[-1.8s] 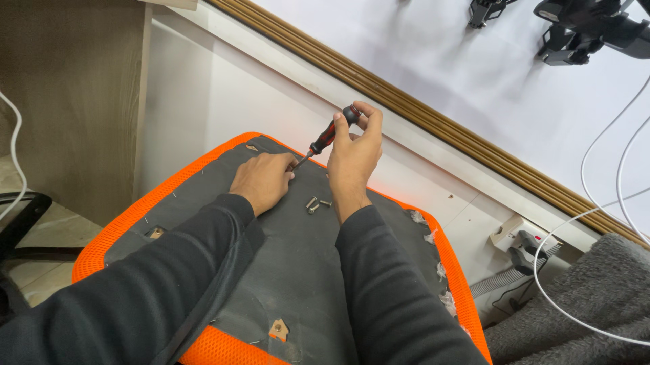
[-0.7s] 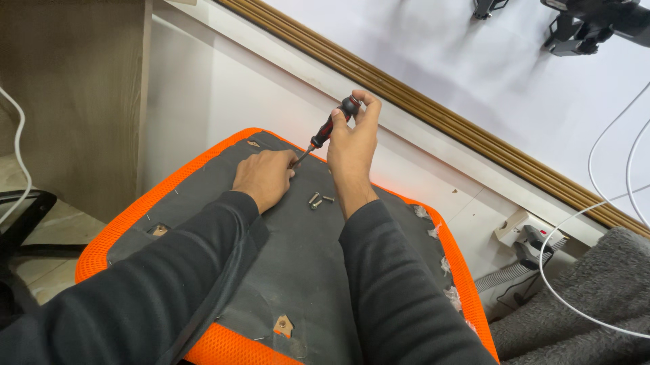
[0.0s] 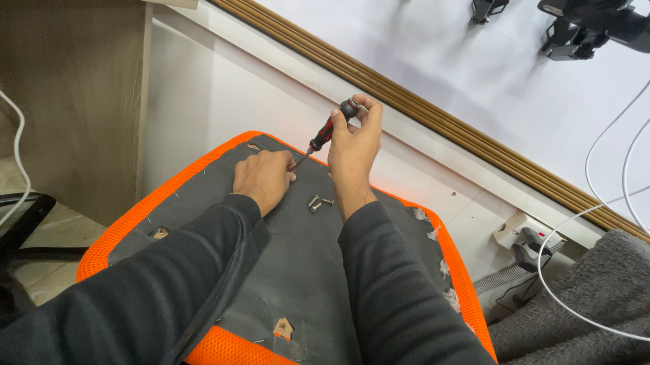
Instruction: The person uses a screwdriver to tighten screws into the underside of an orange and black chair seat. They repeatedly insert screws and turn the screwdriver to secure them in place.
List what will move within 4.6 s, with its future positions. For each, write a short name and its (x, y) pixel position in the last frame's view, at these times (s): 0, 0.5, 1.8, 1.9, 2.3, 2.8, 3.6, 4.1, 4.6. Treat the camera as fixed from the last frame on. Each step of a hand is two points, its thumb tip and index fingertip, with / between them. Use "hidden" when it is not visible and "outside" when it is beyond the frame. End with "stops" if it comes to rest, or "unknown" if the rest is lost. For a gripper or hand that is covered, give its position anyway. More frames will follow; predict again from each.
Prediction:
red and black screwdriver: (322, 137) (321, 137) (318, 135) (316, 138) (321, 139) (325, 143) (368, 201) (358, 198) (354, 198)
left hand: (293, 175)/(288, 172) (284, 177)/(289, 173) (283, 176)/(292, 174) (285, 176)/(290, 176) (284, 179)/(292, 172) (286, 177)/(289, 172) (282, 179)/(292, 171) stops
right hand: (337, 111)/(354, 100) (332, 111)/(353, 103) (336, 116)/(347, 92) (329, 113)/(348, 95) (335, 117)/(355, 95) (334, 123)/(358, 103) (394, 195)/(412, 197) (382, 194)/(401, 194) (379, 194)/(396, 196)

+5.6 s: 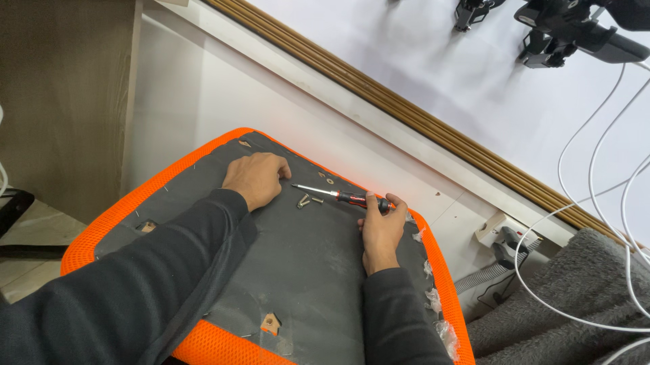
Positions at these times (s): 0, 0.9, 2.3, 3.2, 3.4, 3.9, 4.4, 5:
red and black screwdriver: (345, 198) (344, 198) (337, 192) stops
right hand: (370, 195)/(385, 196) (368, 195)/(383, 197) (361, 187)/(380, 189) (358, 188)/(368, 193) (364, 188)/(374, 193) stops

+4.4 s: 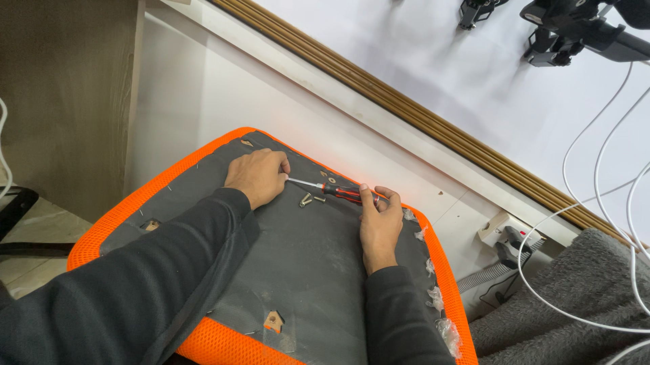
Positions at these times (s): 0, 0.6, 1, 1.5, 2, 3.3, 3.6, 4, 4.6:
red and black screwdriver: (335, 191) (337, 191) (337, 192) (338, 191) (331, 188) (301, 203) (300, 199) (301, 205) (301, 205)
right hand: (363, 187)/(374, 191) (365, 186)/(372, 194) (366, 186)/(372, 193) (366, 186)/(372, 194) (361, 183)/(367, 194) (298, 217)/(313, 206) (307, 208)/(314, 210) (324, 206)/(318, 184) (311, 206)/(310, 202)

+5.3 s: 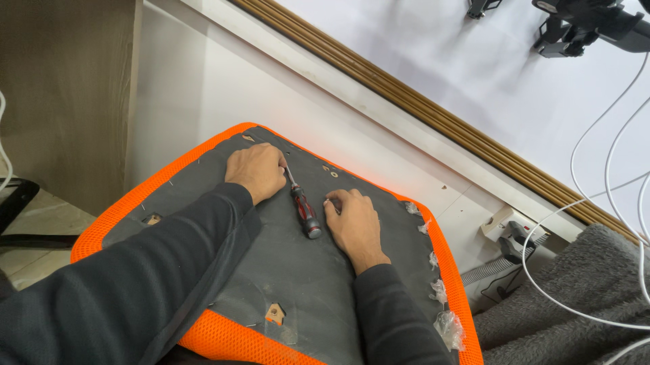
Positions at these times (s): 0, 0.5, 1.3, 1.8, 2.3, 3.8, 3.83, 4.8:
silver screw: (308, 192) (308, 192) (308, 192) (308, 192) (308, 192) (335, 211) (335, 211) (328, 212)
right hand: (327, 204)/(329, 200) (333, 208)/(330, 202) (347, 207)/(344, 202) (354, 223)/(352, 213) (354, 221)/(347, 206) (340, 216)/(339, 211) (339, 216)/(338, 212) (346, 218)/(347, 215)

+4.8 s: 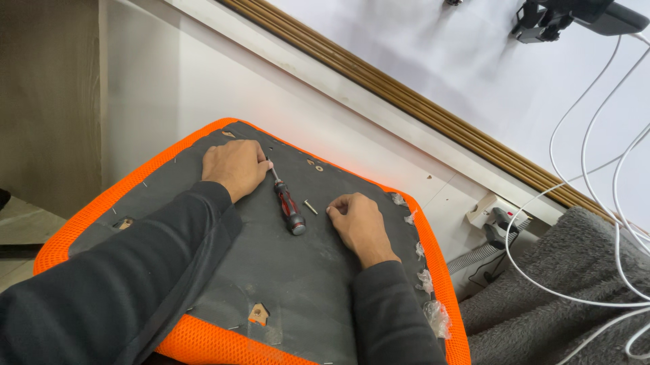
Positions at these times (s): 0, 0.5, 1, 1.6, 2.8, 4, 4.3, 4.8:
right hand: (332, 212)/(334, 209) (342, 220)/(331, 207) (331, 212)/(339, 206) (330, 210)/(333, 203) (332, 208)/(325, 202) (345, 212)/(345, 204) (341, 212)/(338, 205) (328, 200)/(327, 194)

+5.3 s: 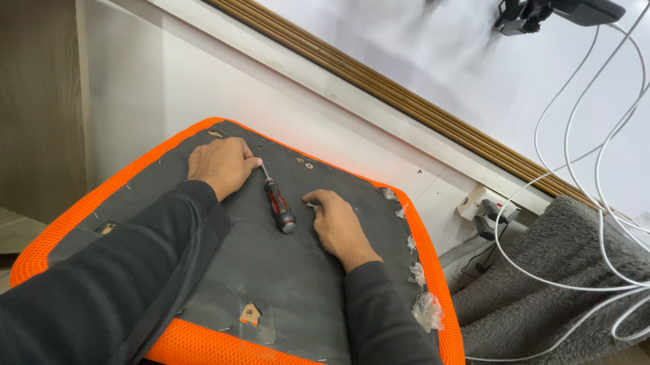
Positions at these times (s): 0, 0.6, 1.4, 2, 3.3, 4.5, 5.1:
right hand: (317, 207)/(306, 197) (335, 219)/(322, 208) (321, 206)/(321, 195) (300, 200)/(293, 190) (310, 204)/(296, 193) (320, 215)/(303, 196) (255, 210)/(272, 183)

